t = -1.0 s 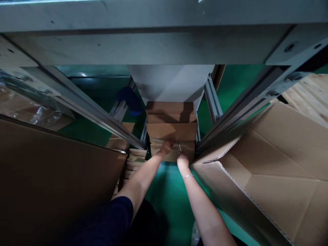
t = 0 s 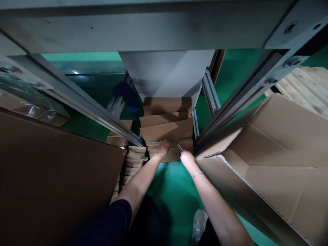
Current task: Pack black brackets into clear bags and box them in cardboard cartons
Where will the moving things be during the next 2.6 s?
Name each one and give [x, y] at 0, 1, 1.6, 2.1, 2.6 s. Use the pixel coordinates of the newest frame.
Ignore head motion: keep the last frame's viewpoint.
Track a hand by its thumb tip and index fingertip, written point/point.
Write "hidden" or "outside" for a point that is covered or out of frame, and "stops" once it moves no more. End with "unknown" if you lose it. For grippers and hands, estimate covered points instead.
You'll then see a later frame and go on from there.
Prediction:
notched cardboard sheet: [168, 141] [165, 149] [169, 160] [172, 161] [170, 146]
pale packing strap: [169, 143] [154, 152] [145, 150] [136, 165] [142, 189]
slim utility knife: [180, 148] [180, 151] [184, 159] [185, 184] [180, 161]
stack of cardboard sheets: [167, 123] [161, 130] stops
left hand: [171, 147]/[170, 144] [170, 152]/[171, 152] [167, 143]/[169, 143] [138, 179]/[144, 173] [140, 190]/[145, 190]
right hand: [178, 152]/[181, 152] [184, 156]/[183, 156] [182, 168]/[185, 171] [171, 183]/[169, 181] [172, 159]/[173, 160]

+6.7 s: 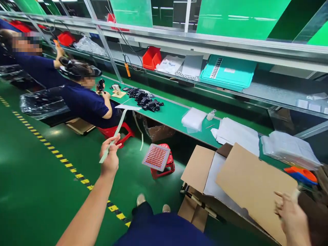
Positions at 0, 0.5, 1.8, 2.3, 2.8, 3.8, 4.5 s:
notched cardboard sheet: [259, 188] [246, 180] [246, 180] [246, 180] [246, 180] outside [255, 193]
pale packing strap: [123, 116] [145, 115] hidden hidden hidden hidden hidden
slim utility knife: [296, 195] [199, 155] [209, 123] stops
white liner sheet: [216, 176] [216, 176] [216, 176] [216, 176] [216, 176] [230, 187] hidden
gray and brown seat cushion: [156, 157] [156, 157] [153, 145] [155, 143] [156, 151] [157, 155] [157, 155]
left hand: [115, 143]/[117, 138] [143, 117]/[144, 119] unknown
right hand: [281, 191]/[272, 191] [186, 134]/[186, 137] [153, 138]/[154, 141] [151, 152]/[151, 152] [216, 174]/[212, 173] outside outside/[313, 234]

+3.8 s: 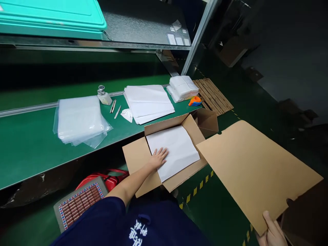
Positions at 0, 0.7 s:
notched cardboard sheet: [256, 172] [187, 146]
left hand: [165, 160]/[168, 151] [153, 163]/[154, 160]
right hand: [259, 206]/[257, 205] [221, 148]/[215, 147]

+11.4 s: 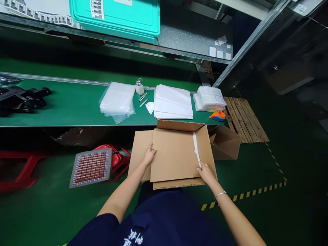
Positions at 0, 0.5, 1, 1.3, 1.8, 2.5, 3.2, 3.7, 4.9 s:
notched cardboard sheet: [174, 155] [177, 151] [178, 151] [178, 150] [178, 149] [183, 147] hidden hidden hidden
cardboard carton: [174, 156] [174, 156] [174, 156] [174, 156] [174, 156] [176, 154] [181, 151] [184, 150] [157, 156]
left hand: [157, 149]/[154, 142] [169, 162]/[170, 153] [162, 158]/[159, 150] [158, 150]/[157, 146] [168, 161]/[167, 150] [134, 154]/[134, 156] [182, 162]/[185, 153] [183, 159]/[186, 152] [159, 148]/[159, 141]
right hand: [199, 168]/[198, 161] [182, 167]/[179, 151] [183, 160]/[185, 148] [190, 152]/[193, 151] [194, 150]/[198, 144] [181, 155]/[183, 144] [180, 163]/[182, 154] [182, 128]/[182, 128] [178, 143]/[179, 135]

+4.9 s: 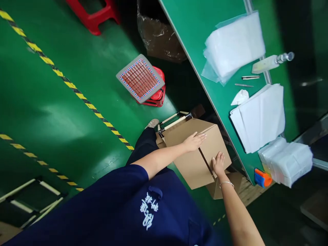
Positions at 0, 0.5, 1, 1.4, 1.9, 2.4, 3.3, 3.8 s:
cardboard carton: [195, 152] [195, 152] [205, 173] [212, 179] [217, 182] [210, 175] [212, 174] [209, 169]
left hand: [201, 145]/[206, 139] [198, 154]/[203, 143] [194, 176]/[189, 175] [193, 182]/[192, 180] [197, 149]/[192, 146] [199, 155]/[204, 152] [216, 164]/[221, 158] [225, 153]/[230, 149]
right hand: [213, 158]/[219, 152] [227, 163]/[232, 157] [198, 165]/[197, 165] [223, 198]/[221, 201] [248, 166]/[236, 162] [200, 201]/[205, 189] [210, 173]/[212, 165] [193, 164]/[203, 163]

